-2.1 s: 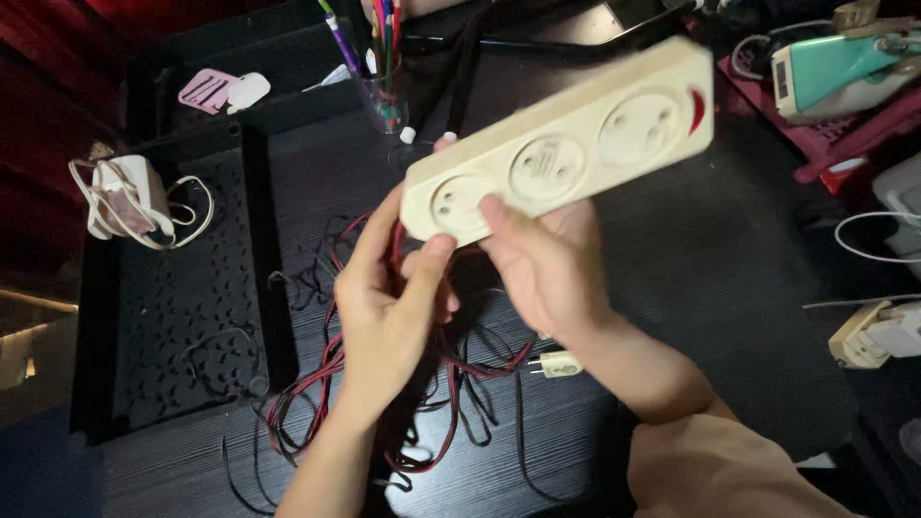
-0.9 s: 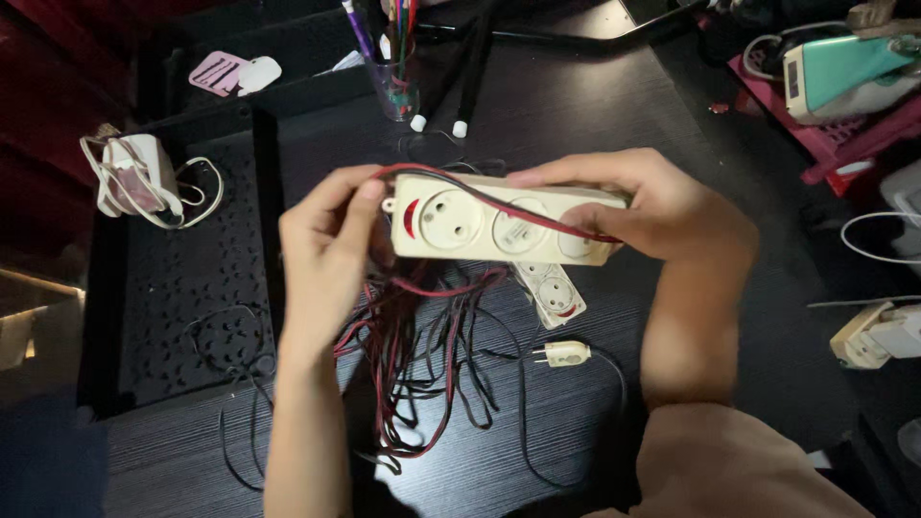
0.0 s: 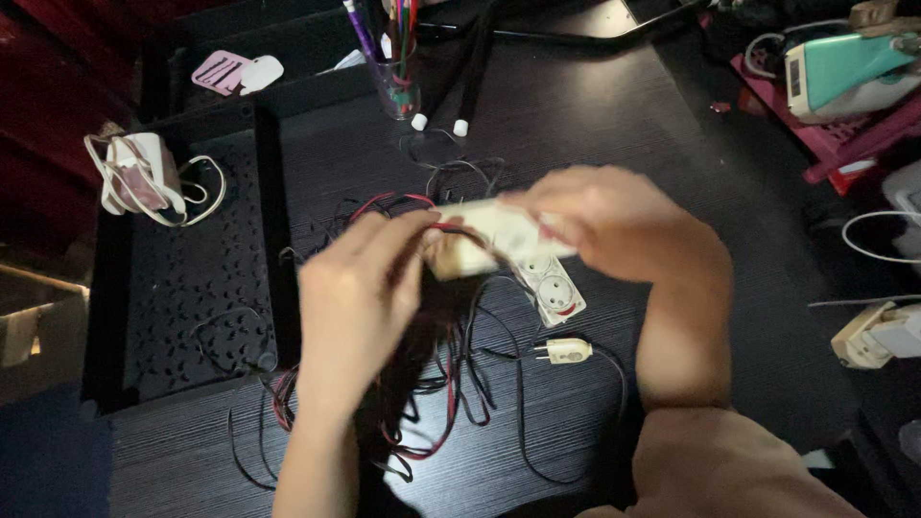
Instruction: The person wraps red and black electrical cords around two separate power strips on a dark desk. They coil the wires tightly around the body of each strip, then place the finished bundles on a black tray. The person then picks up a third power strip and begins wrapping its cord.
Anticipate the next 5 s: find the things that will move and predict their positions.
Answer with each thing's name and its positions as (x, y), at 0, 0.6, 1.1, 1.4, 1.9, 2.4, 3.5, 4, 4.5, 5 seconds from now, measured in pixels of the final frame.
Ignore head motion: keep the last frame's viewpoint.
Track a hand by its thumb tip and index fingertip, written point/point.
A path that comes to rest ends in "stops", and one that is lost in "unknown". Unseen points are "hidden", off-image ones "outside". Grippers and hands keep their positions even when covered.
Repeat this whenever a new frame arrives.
cream power strip with red and black cord: (501, 235) (485, 183) (531, 110) (475, 272) (457, 190) (594, 53) (564, 92) (462, 232) (453, 338) (551, 107)
left hand: (429, 235)/(432, 212) (499, 246)/(498, 235) (456, 256)/(458, 225) (404, 242)/(401, 208) (455, 216)/(470, 241) (453, 233)/(450, 206) (472, 248)/(465, 238) (433, 262)/(415, 241) (439, 263)/(455, 253) (468, 277)/(468, 256)
right hand: (542, 213)/(504, 199) (547, 202)/(524, 138) (600, 152)/(555, 102) (537, 240)/(490, 247) (516, 204)/(493, 148) (608, 127)/(583, 61) (623, 137)/(646, 61) (503, 229)/(454, 213) (507, 309)/(452, 292) (665, 156)/(675, 75)

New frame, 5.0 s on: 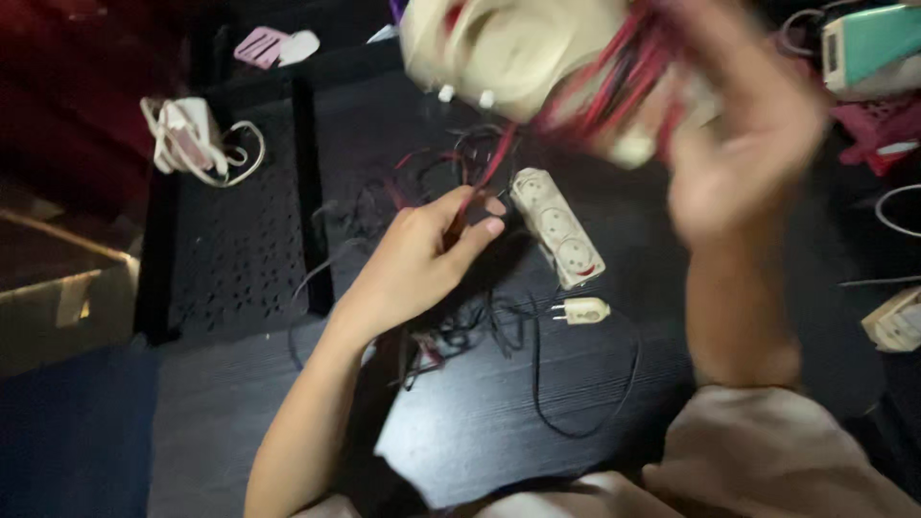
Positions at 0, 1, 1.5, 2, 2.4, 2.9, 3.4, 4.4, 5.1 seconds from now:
cream power strip with red and black cord: (568, 65) (543, 298) (685, 49) (531, 354) (632, 213) (558, 238) (560, 304) (565, 243) (613, 160)
left hand: (487, 232)/(487, 215) (524, 242)/(554, 227) (523, 302)/(512, 264) (532, 293)/(544, 214) (516, 279)/(522, 249) (489, 297)/(518, 251) (516, 280)/(533, 245) (515, 322)/(552, 274) (500, 282)/(511, 260)
right hand: (672, 106)/(681, 25) (614, 306)/(588, 294) (718, 137)/(696, 79) (562, 389)/(559, 380) (721, 274)/(740, 218) (578, 277)/(552, 271) (649, 320)/(630, 280) (591, 280)/(567, 281) (684, 201)/(671, 173)

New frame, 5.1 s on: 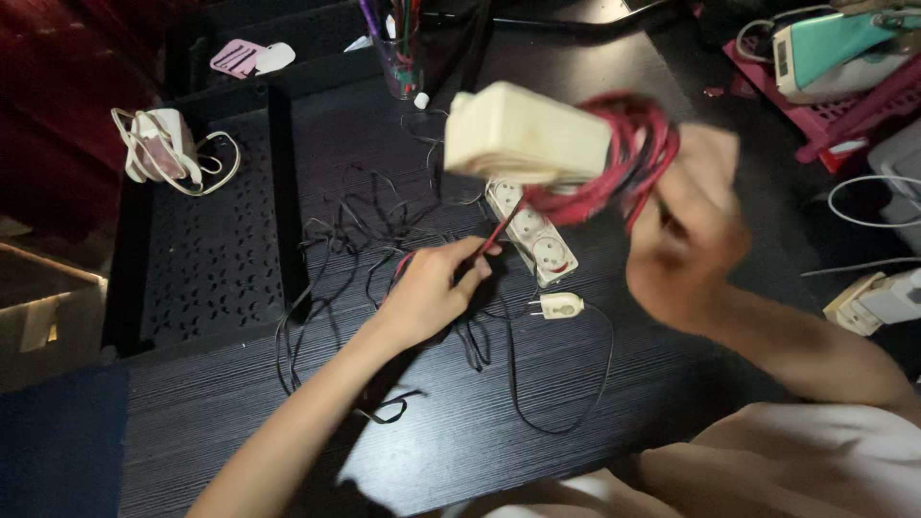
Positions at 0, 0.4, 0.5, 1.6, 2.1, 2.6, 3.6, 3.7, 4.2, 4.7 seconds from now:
cream power strip with red and black cord: (583, 151) (677, 47) (668, 68) (593, 88) (523, 248) (536, 259) (509, 249) (526, 267) (514, 315) (487, 306)
left hand: (480, 275)/(490, 253) (428, 254)/(430, 233) (447, 255)/(435, 236) (491, 284)/(493, 256) (480, 279)/(482, 232) (506, 286)/(504, 249) (513, 319)/(535, 284) (519, 357)/(534, 274) (516, 400)/(528, 291) (496, 395)/(493, 291)
right hand: (648, 186)/(635, 159) (683, 131)/(682, 95) (664, 127)/(651, 109) (601, 157)/(587, 129) (547, 302)/(540, 288) (579, 272)/(577, 282) (529, 313)/(531, 303) (535, 337)/(528, 330) (549, 375)/(529, 363) (550, 338)/(533, 334)

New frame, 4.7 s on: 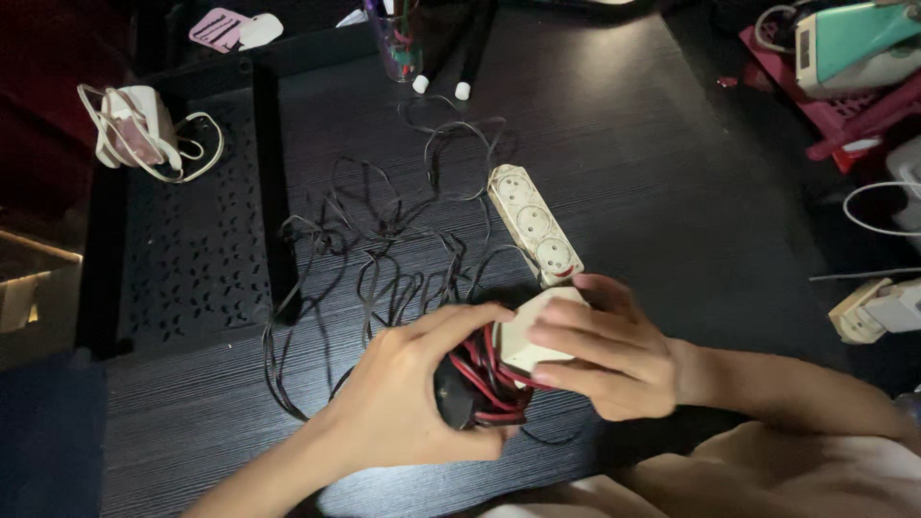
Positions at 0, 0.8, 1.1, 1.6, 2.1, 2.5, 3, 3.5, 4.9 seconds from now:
cream power strip with red and black cord: (504, 353) (192, 94) (190, 115) (204, 80) (193, 112) stops
stained white power strip with black cord: (534, 224) (534, 224) (534, 224) (534, 224) (537, 218) (546, 210) (532, 154) (467, 241) (519, 214)
left hand: (503, 431)/(503, 312) (242, 130)/(168, 109) (219, 131)/(173, 104) (283, 156)/(225, 52) (396, 265)/(388, 192) (365, 253)/(369, 217) (472, 195)/(438, 85) (413, 144)/(419, 129) (470, 150)/(448, 156)
right hand: (562, 362)/(544, 360) (565, 266)/(552, 248) (563, 263)/(550, 242) (581, 235)/(582, 205) (551, 256)/(562, 210) (555, 251)/(564, 204) (594, 153)/(553, 122) (481, 312)/(456, 204) (531, 261)/(491, 192)

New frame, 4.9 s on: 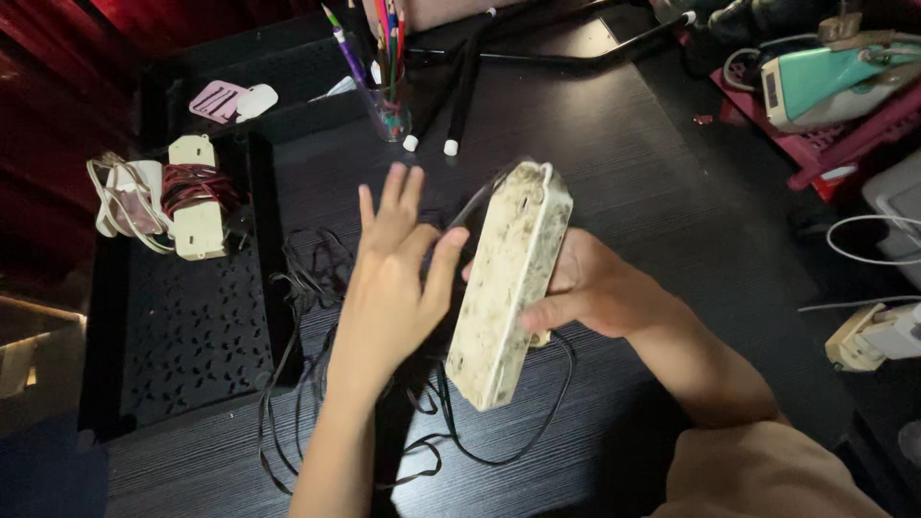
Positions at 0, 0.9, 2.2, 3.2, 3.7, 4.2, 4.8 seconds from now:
stained white power strip with black cord: (508, 285) (506, 251) (523, 223) (574, 128) (493, 242) (492, 363) (619, 123)
left hand: (457, 223)/(438, 227) (487, 325)/(465, 213) (489, 280)/(478, 252) (496, 252)/(504, 256) (486, 284)/(474, 257) (458, 263)/(485, 267) (517, 304)/(500, 254)
right hand: (525, 320)/(482, 252) (583, 230)/(527, 180) (561, 261)/(552, 192) (565, 237)/(566, 158) (553, 243)/(499, 213) (555, 365)/(515, 293) (599, 175)/(615, 116)

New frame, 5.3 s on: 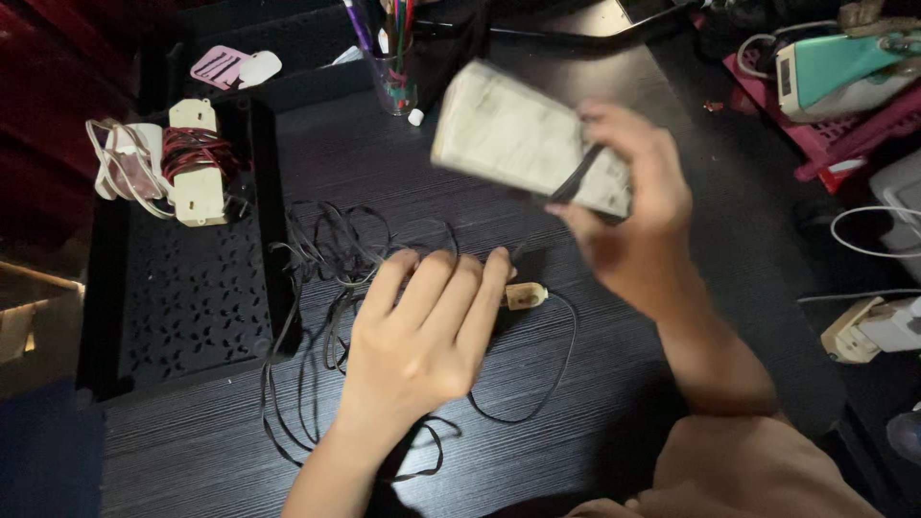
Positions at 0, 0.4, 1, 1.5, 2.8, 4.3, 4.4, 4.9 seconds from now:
stained white power strip with black cord: (532, 144) (485, 320) (561, 103) (496, 210) (539, 121) (585, 82) (590, 78) (725, 49)
left hand: (485, 290)/(494, 245) (476, 263)/(484, 231) (488, 249)/(470, 251) (434, 247)/(434, 201) (449, 248)/(446, 230) (565, 306)/(590, 246) (566, 308)/(570, 240) (355, 200)/(360, 183)
right hand: (552, 198)/(586, 134) (539, 314)/(501, 267) (554, 183)/(610, 86) (532, 231)/(498, 197) (600, 141)/(553, 128) (625, 146)/(617, 99) (627, 142)/(621, 95) (711, 104)/(765, 15)

